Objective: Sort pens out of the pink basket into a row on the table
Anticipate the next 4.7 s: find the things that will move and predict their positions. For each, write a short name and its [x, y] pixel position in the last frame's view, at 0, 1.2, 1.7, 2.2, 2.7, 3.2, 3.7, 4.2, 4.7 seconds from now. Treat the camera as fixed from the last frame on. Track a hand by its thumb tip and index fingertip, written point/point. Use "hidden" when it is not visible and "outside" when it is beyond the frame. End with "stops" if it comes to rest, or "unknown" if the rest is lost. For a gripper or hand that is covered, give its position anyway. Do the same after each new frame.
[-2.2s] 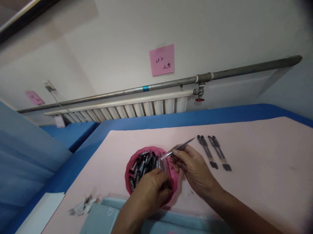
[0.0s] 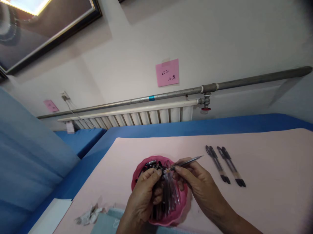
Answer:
clear pen with black grip: [182, 164] [183, 167] [167, 192] [167, 191] [170, 189] [172, 182] [182, 167] stops
left hand: [163, 170]/[159, 177] [155, 164]/[157, 166] [145, 163]/[143, 158] [151, 164]/[148, 159] [158, 166]/[155, 157] [157, 165]/[154, 156] [133, 163]/[134, 160] [136, 167]/[139, 164] [140, 171]/[144, 168]
right hand: [176, 164]/[176, 165] [179, 162]/[180, 166] [164, 192]/[169, 202] [163, 189]/[169, 198] [165, 186]/[167, 192] [167, 178]/[167, 183] [178, 161]/[183, 169] [177, 161]/[181, 171] [177, 163]/[181, 171]

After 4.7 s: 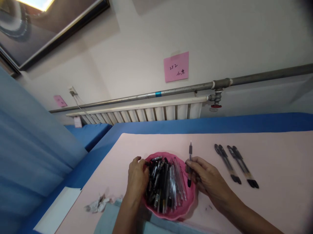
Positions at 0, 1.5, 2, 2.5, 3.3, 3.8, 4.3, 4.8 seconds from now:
left hand: [146, 166]/[150, 164] [147, 187]/[150, 175] [146, 172]/[146, 171] [146, 176]/[146, 172] [143, 174]/[146, 174] [143, 178]/[148, 179] [144, 179]/[148, 178] [145, 173]/[147, 170]

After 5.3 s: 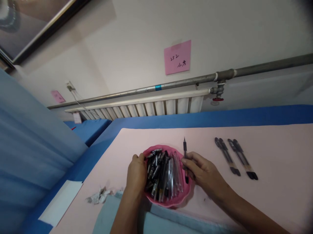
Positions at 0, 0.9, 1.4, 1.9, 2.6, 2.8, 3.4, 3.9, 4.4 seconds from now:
clear pen with black grip: [186, 161] [185, 161] [177, 181] [178, 180] [184, 185] [183, 187] [174, 170] stops
left hand: [143, 162]/[146, 159] [142, 151]/[141, 150] [152, 153]/[148, 150] [155, 155]/[152, 153] [163, 157]/[159, 152] [166, 157]/[161, 152] [157, 152]/[152, 150] [154, 151]/[149, 150] [153, 152]/[149, 150]
right hand: [182, 158]/[186, 166] [182, 159]/[184, 166] [171, 181]/[169, 185] [171, 179]/[168, 181] [175, 169]/[173, 179] [176, 168]/[173, 173] [176, 176]/[176, 179] [175, 175]/[176, 178] [175, 172]/[175, 178]

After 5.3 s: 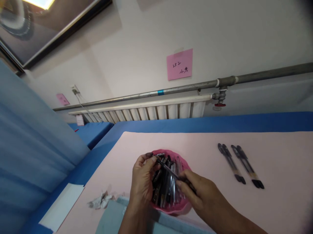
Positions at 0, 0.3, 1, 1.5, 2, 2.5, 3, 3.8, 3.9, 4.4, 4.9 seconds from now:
clear pen with black grip: [176, 176] [176, 176] [179, 167] [179, 171] [179, 167] [180, 167] [177, 172] [219, 154] [222, 157] [225, 155] [228, 163]
black pen cap: hidden hidden hidden [151, 158] [152, 156] [151, 159] [158, 166] [210, 147] [217, 150] [223, 149] [223, 150]
left hand: [156, 156]/[151, 155] [157, 156]/[151, 154] [160, 173]/[159, 173] [155, 157]/[154, 163] [151, 157]/[154, 159] [149, 158]/[147, 159] [158, 162]/[154, 159] [164, 163]/[163, 159] [166, 164]/[165, 160] [165, 165]/[164, 161] [168, 178]/[166, 179]
right hand: [179, 181]/[181, 188] [178, 182]/[180, 187] [182, 169]/[181, 178] [179, 173]/[176, 176] [182, 169]/[175, 167] [185, 169]/[178, 167] [182, 175]/[174, 173] [225, 159]/[219, 158] [229, 169]/[220, 166] [234, 167]/[224, 168] [192, 169]/[186, 172]

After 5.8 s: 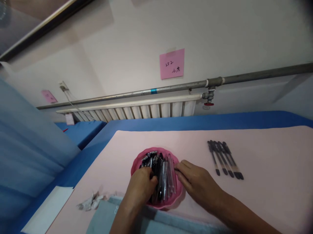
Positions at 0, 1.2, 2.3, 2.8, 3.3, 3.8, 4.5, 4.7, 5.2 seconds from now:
clear pen with black grip: hidden [173, 170] [167, 178] [165, 178] [173, 169] [175, 168] [174, 168] [174, 168] [183, 160]
left hand: [153, 176]/[154, 180] [165, 181]/[166, 182] [146, 152]/[144, 152] [147, 153]/[147, 154] [139, 157]/[140, 159] [130, 168]/[136, 165] [138, 167]/[142, 164] [137, 168]/[140, 166] [155, 159]/[155, 156]
right hand: [179, 171]/[176, 176] [177, 170]/[172, 173] [166, 183]/[168, 192] [167, 185]/[170, 193] [170, 171]/[175, 180] [173, 168]/[178, 177] [172, 170]/[178, 178] [172, 170]/[178, 179] [179, 157]/[178, 163]

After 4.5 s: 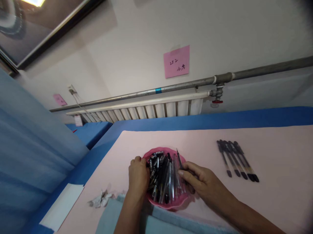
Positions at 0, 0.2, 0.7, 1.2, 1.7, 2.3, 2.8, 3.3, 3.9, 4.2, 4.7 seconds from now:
clear pen with black grip: [182, 168] [182, 168] [191, 160] [197, 160] [197, 162] [195, 159] [193, 160] [192, 161] [190, 165] [189, 166] [188, 168]
left hand: [145, 167]/[148, 164] [144, 168]/[147, 166] [162, 159]/[162, 156] [171, 164]/[168, 161] [172, 164]/[169, 163] [172, 162]/[170, 162] [170, 160]/[175, 170] [174, 164]/[175, 177] [139, 169]/[142, 169] [143, 170]/[144, 170] [144, 164]/[147, 165]
right hand: [179, 170]/[185, 179] [179, 171]/[186, 180] [187, 157]/[186, 163] [192, 158]/[191, 158] [193, 162]/[187, 158] [191, 155]/[189, 160] [189, 155]/[190, 159] [188, 155]/[188, 162] [187, 158]/[189, 166] [186, 158]/[187, 165] [185, 160]/[186, 168]

